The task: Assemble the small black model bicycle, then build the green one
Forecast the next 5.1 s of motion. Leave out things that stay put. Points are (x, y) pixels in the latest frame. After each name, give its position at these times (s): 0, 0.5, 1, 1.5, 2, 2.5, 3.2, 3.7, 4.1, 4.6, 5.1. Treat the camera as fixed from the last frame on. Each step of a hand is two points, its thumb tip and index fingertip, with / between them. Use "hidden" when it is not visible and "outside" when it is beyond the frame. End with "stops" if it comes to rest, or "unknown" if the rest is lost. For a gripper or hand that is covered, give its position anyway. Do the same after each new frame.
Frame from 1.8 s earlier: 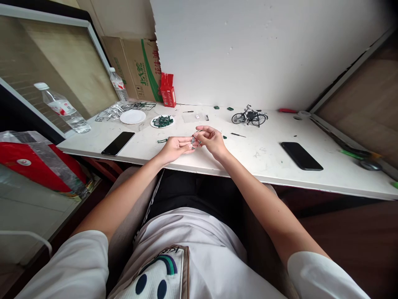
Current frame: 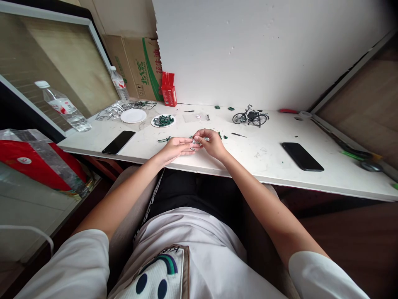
small green and silver model handlebar assembly: (195, 144) (188, 136) (197, 145) (204, 152) (204, 150) (203, 151) (202, 151) stops
thin silver wire part: hidden (212, 130) (218, 145) (218, 148) hidden hidden hidden hidden hidden hidden hidden
left hand: (195, 144)/(197, 142) (190, 136)/(190, 135) (198, 143)/(198, 144) (207, 151)/(206, 150) (206, 151)/(205, 149) (206, 151)/(204, 151) stops
right hand: (194, 136)/(195, 139) (210, 126)/(212, 130) (219, 140)/(218, 141) (214, 141)/(209, 141) (212, 137)/(205, 138) (212, 136)/(206, 136) (212, 137)/(206, 136) (213, 136)/(210, 135) (212, 136)/(205, 135) (208, 139)/(205, 141) (208, 140)/(205, 142)

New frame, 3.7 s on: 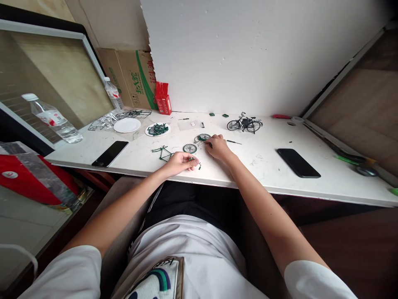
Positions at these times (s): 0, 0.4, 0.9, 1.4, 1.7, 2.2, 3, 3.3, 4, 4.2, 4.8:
small green and silver model handlebar assembly: (195, 162) (195, 163) (194, 163) (194, 163) (194, 162) (187, 155) (186, 154) (187, 154) (186, 149) stops
left hand: (200, 161)/(198, 163) (201, 163)/(198, 163) (200, 164)/(198, 163) (200, 164)/(198, 163) (199, 162)/(197, 162) (193, 154)/(191, 154) (192, 150)/(189, 153) (192, 151)/(190, 154) (189, 150)/(187, 150) (188, 150)/(185, 149) (187, 150)/(184, 150)
right hand: (207, 144)/(204, 143) (206, 144)/(199, 143) (203, 147)/(200, 149) (203, 148)/(200, 151) (203, 147)/(201, 150) (205, 144)/(202, 146) (201, 146)/(201, 148) (201, 147)/(201, 149) (188, 145)/(189, 148) (186, 147)/(187, 149) (184, 148)/(185, 150)

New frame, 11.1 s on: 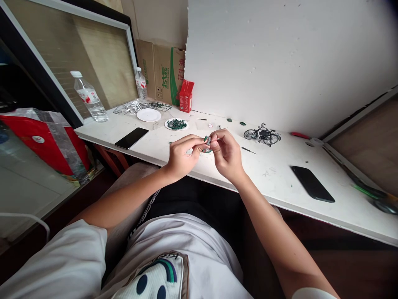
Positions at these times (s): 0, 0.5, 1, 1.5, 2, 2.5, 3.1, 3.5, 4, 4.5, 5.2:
small green and silver model handlebar assembly: (207, 140) (208, 142) (206, 142) (205, 144) (206, 147) (206, 142) (207, 142) (208, 144) (209, 148) (209, 153) (209, 156)
right hand: (212, 142)/(211, 145) (209, 142)/(210, 145) (208, 141)/(210, 144) (205, 144)/(207, 145) (206, 145)/(208, 147) (210, 142)/(208, 146) (211, 142)/(209, 145) (213, 142)/(211, 147) (211, 144)/(212, 150) (211, 147)/(211, 153) (210, 152)/(210, 155)

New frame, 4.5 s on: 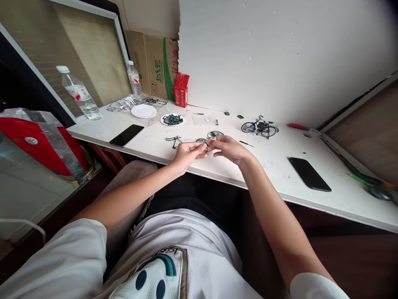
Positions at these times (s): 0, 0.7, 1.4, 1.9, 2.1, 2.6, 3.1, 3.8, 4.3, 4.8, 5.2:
right hand: (208, 141)/(209, 148) (207, 146)/(207, 149) (207, 147)/(207, 149) (206, 147)/(206, 149) (206, 147)/(207, 149) (206, 148)/(205, 150) (207, 145)/(207, 150) (205, 145)/(206, 148) (205, 144)/(204, 148) (205, 148)/(204, 150) (204, 148)/(204, 149)

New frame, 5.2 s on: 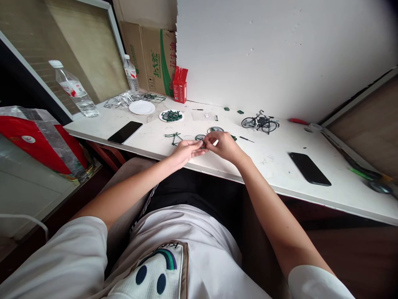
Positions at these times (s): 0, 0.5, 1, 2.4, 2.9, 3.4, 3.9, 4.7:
small green and silver model handlebar assembly: (203, 145) (203, 145) (203, 143) (199, 138) (198, 139) (199, 142) stops
small black screwdriver: (246, 139) (246, 139) (246, 139) (246, 139) (246, 139) (246, 139) (246, 139) (245, 125)
right hand: (204, 144)/(204, 145) (203, 141)/(203, 143) (203, 138)/(203, 141) (204, 139)/(202, 140) (203, 140)/(202, 138) (201, 139)/(202, 139) (246, 131)/(241, 131) (239, 121)/(238, 122)

